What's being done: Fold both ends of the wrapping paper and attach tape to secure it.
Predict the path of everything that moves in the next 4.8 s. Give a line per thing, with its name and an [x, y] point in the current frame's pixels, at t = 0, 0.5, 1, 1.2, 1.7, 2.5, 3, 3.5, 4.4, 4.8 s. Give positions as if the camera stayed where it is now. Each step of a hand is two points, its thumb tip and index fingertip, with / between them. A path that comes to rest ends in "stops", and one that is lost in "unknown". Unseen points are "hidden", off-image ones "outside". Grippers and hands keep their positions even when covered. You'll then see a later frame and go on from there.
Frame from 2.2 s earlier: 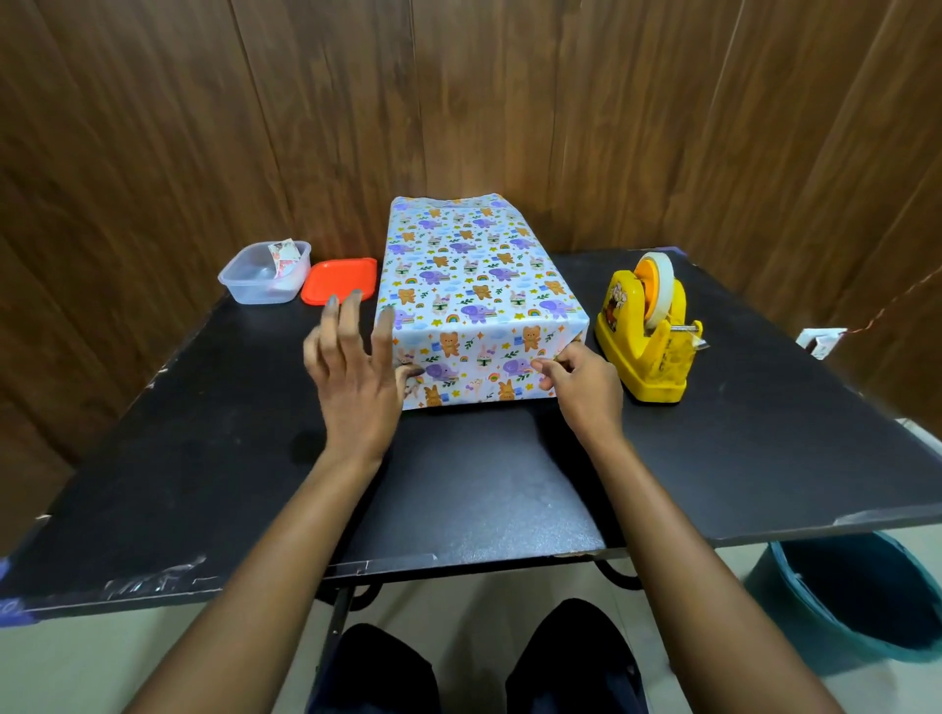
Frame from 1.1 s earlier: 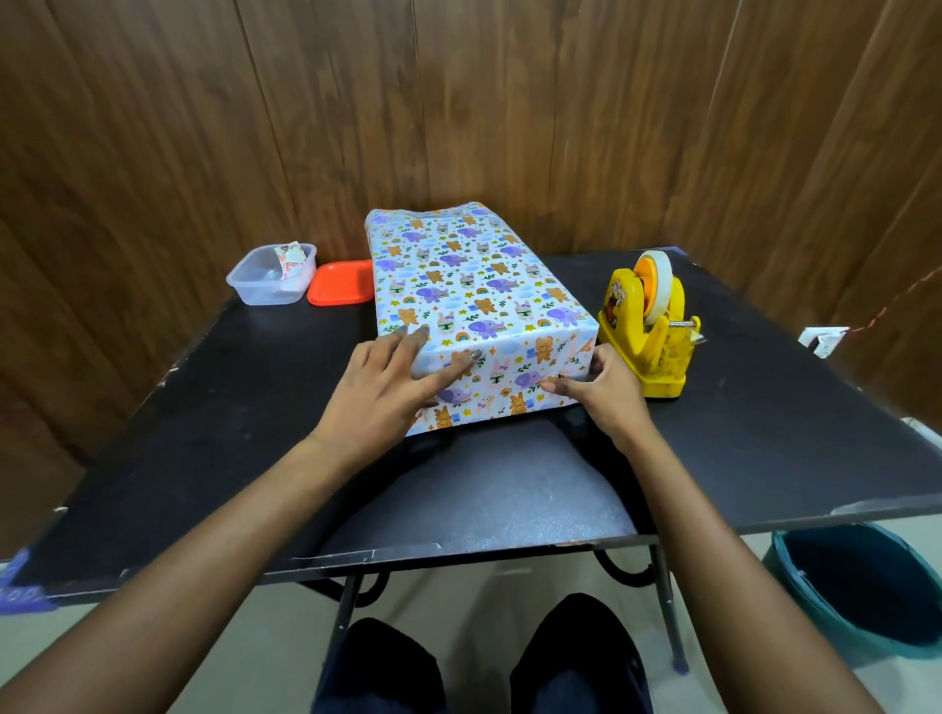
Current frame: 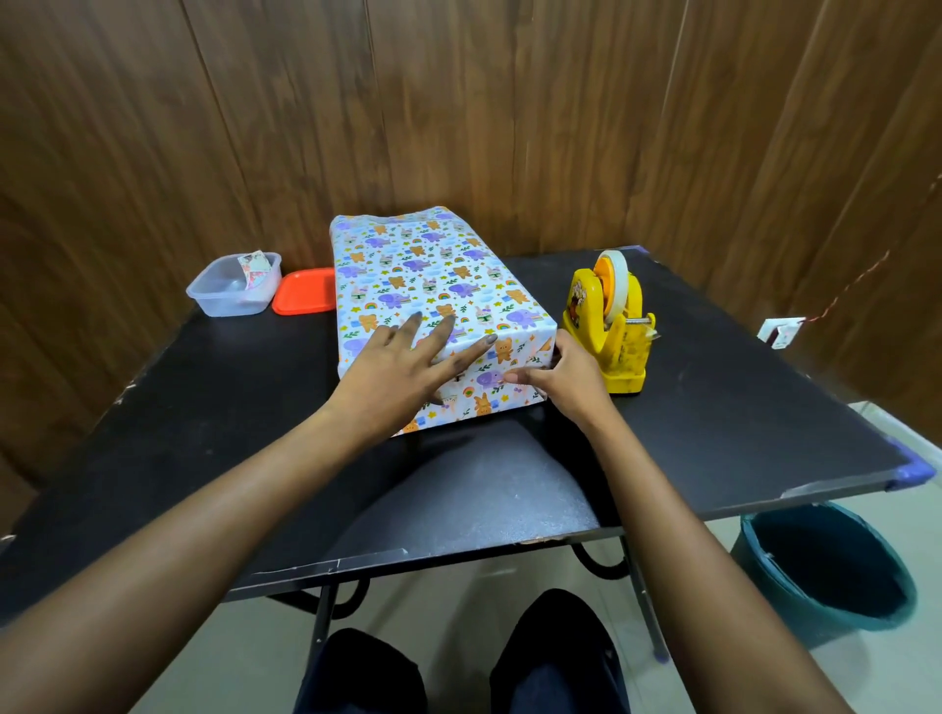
piece of clear tape: hidden hidden hidden hidden [636, 317] [637, 321] [636, 324] [457, 400] [454, 399] hidden
left hand: [432, 394]/[477, 329] [431, 397]/[484, 336] [430, 397]/[479, 334] [433, 400]/[490, 330] [432, 402]/[488, 326] [430, 399]/[478, 331] [429, 398]/[477, 335] [429, 408]/[456, 320] [422, 403]/[455, 319] [459, 375]/[452, 321]
right hand: [501, 376]/[530, 344] [624, 288]/[648, 292] [626, 308]/[647, 307] [647, 291]/[667, 303] [637, 318]/[631, 328] [633, 315]/[636, 337] [633, 320]/[627, 335] [461, 400]/[464, 406] [449, 396]/[481, 399] [519, 392]/[522, 396]

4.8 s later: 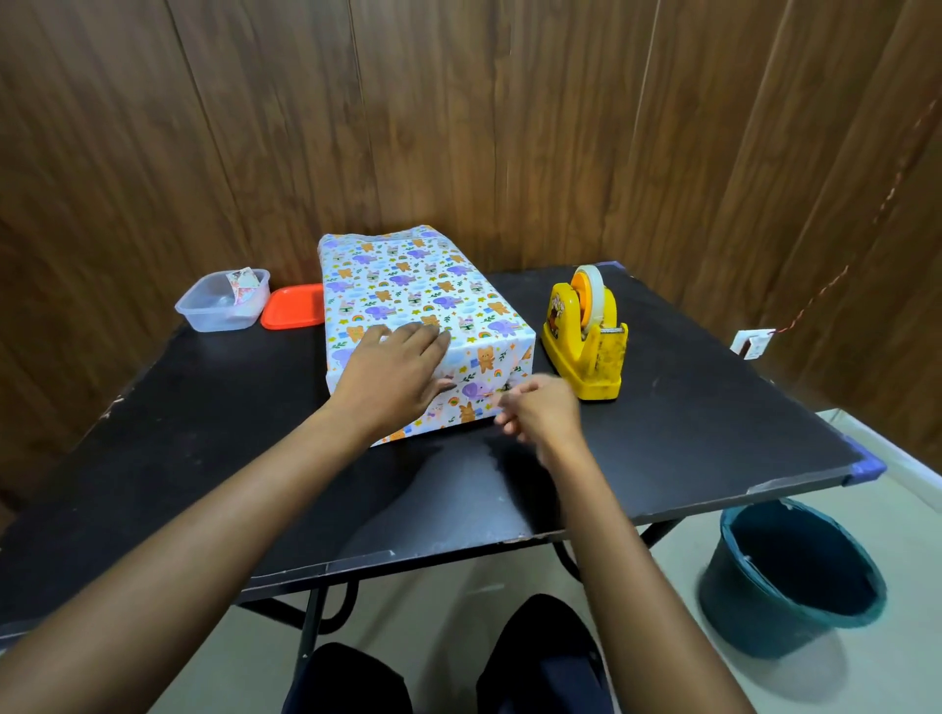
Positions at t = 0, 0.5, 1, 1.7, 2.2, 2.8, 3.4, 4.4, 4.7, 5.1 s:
piece of clear tape: hidden hidden [611, 327] [603, 354] [499, 381] [501, 382] [511, 382] hidden hidden hidden
left hand: [444, 384]/[438, 333] [545, 360]/[533, 332] [552, 334]/[546, 301] [496, 374]/[498, 320] [477, 382]/[490, 334] [499, 374]/[489, 334] [495, 396]/[482, 345] [563, 329]/[567, 314] [551, 330]/[563, 308] [534, 339]/[544, 316]
right hand: [502, 399]/[505, 402] [596, 317]/[605, 320] [606, 326]/[611, 349] [597, 351]/[594, 369] [498, 384]/[501, 394] [499, 376]/[534, 399] [507, 379]/[531, 390] [597, 309]/[612, 315] [609, 296]/[611, 306] [608, 336]/[603, 354]

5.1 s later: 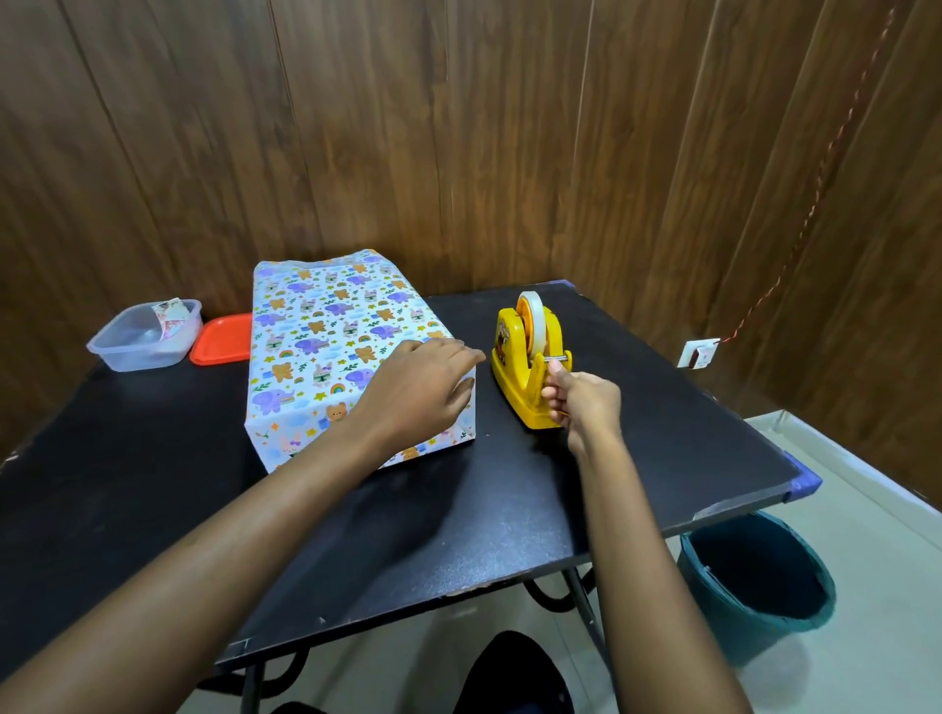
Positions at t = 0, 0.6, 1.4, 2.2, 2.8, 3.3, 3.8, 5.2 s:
box wrapped in patterned gift paper: [349, 355] [349, 354] [350, 362] [351, 368] [345, 370] [344, 372] [339, 372] [334, 370]
piece of clear tape: [553, 362] [554, 364] [556, 359] [404, 438] [349, 465] [325, 463] [293, 459] hidden
left hand: [472, 372]/[484, 347] [449, 375]/[462, 349] [368, 407]/[368, 355] [303, 434]/[307, 366] [350, 424]/[303, 381] [296, 454]/[299, 400] [285, 445]/[300, 385] [246, 348]/[250, 350]
right hand: [551, 362]/[547, 382] [553, 365]/[543, 380] [555, 353]/[544, 379] [404, 440]/[399, 445] [356, 465]/[344, 471] [325, 457]/[322, 475] [297, 452]/[286, 463] [381, 320]/[388, 345]

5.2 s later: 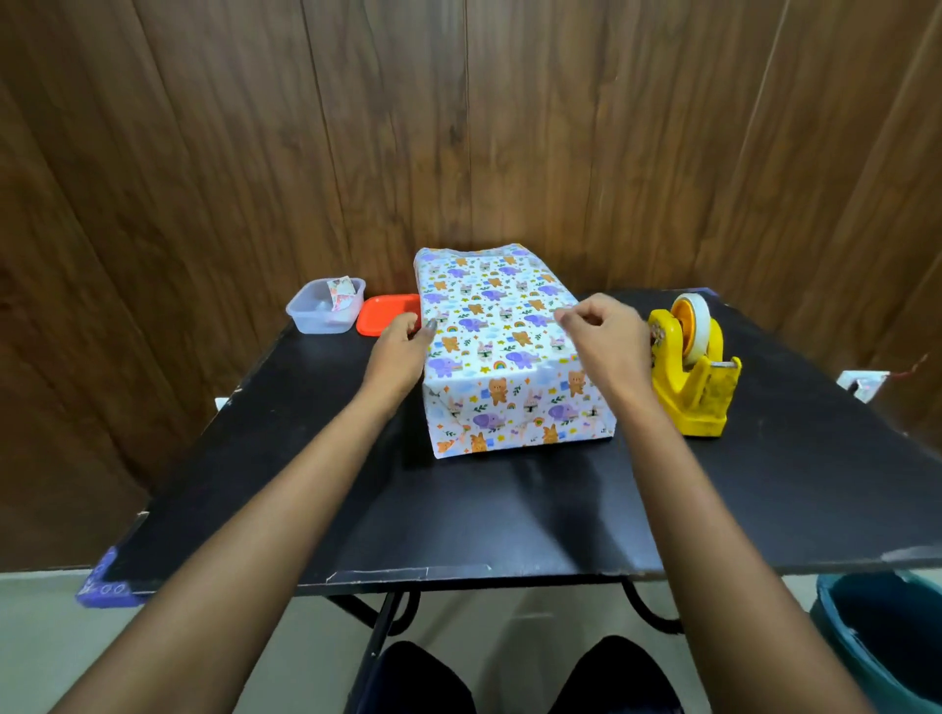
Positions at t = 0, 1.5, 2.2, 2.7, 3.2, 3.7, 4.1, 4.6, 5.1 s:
box wrapped in patterned gift paper: [506, 347] [520, 207] [541, 276] [516, 381] [542, 347] [532, 337] stops
left hand: [434, 319]/[432, 323] [441, 327]/[431, 278] [436, 345]/[444, 329] [426, 342]/[451, 349] [472, 371]/[497, 370] [474, 346]/[483, 340] [499, 278]/[507, 251] [505, 285]/[522, 234] [494, 284]/[525, 252]
right hand: [559, 305]/[562, 329] [667, 248]/[617, 261] [625, 317]/[609, 319] [614, 320]/[584, 347] [592, 206]/[567, 240] [558, 257]/[530, 252] [564, 288]/[556, 249] [533, 288]/[527, 242] [522, 226]/[513, 233]

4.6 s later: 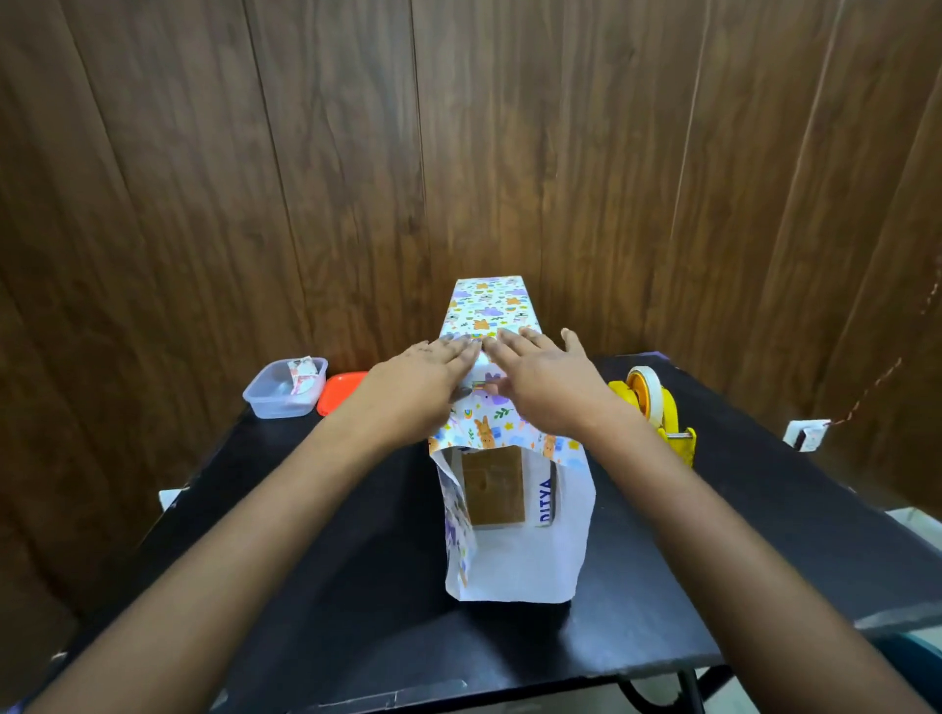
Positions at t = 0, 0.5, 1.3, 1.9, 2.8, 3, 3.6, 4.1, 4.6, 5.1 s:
box wrapped in patterned gift paper: [500, 420] [503, 422] [509, 433] [511, 434] [501, 438] [507, 436] [511, 440] [504, 435] [506, 434] [512, 433]
left hand: [466, 374]/[480, 324] [455, 373]/[484, 341] [480, 404]/[474, 335] [504, 465]/[464, 360] [388, 495]/[398, 426] [423, 466]/[434, 411] [441, 492]/[441, 390] [465, 421]/[486, 322] [483, 429]/[485, 329] [519, 417]/[501, 331]
right hand: [494, 375]/[486, 330] [480, 314]/[472, 319] [518, 426]/[480, 334] [521, 425]/[488, 330] [521, 418]/[492, 335] [524, 418]/[494, 333] [527, 419]/[492, 334] [535, 429]/[494, 333] [562, 423]/[499, 330] [556, 430]/[507, 329]

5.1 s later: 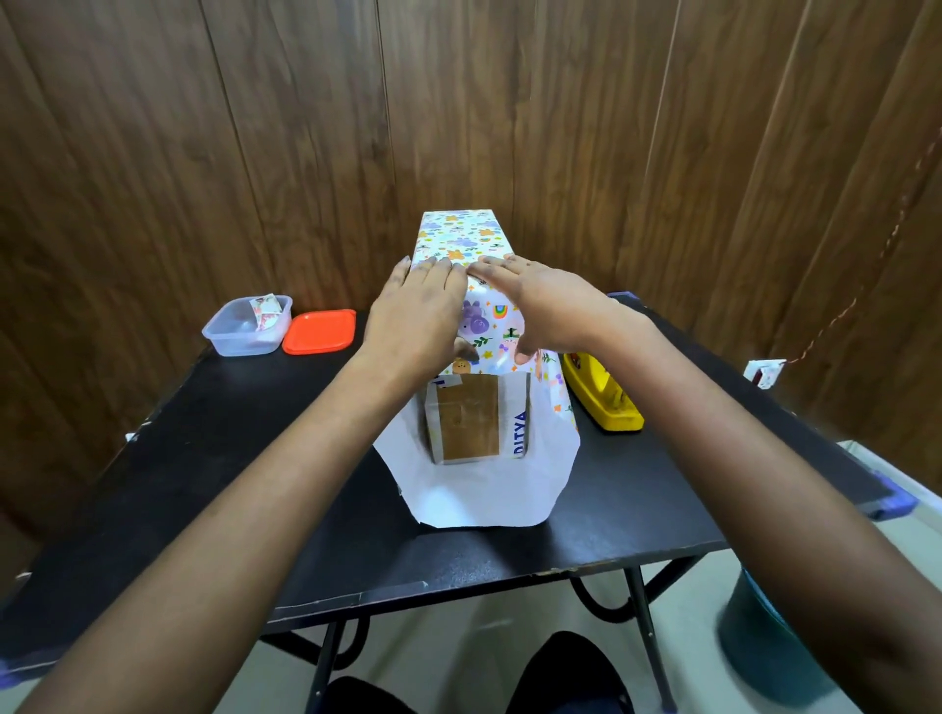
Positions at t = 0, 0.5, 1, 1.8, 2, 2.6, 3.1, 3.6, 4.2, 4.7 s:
left hand: [480, 342]/[462, 254] [475, 341]/[461, 254] [482, 342]/[463, 267] [489, 346]/[464, 270] [489, 343]/[468, 270] stops
right hand: [517, 354]/[469, 253] [469, 335]/[461, 250] [503, 339]/[464, 254] [540, 281]/[528, 266] [556, 294]/[544, 288] [511, 332]/[493, 253] [636, 332]/[647, 343] [615, 353]/[638, 348] [630, 358]/[630, 377] [636, 355]/[625, 373]

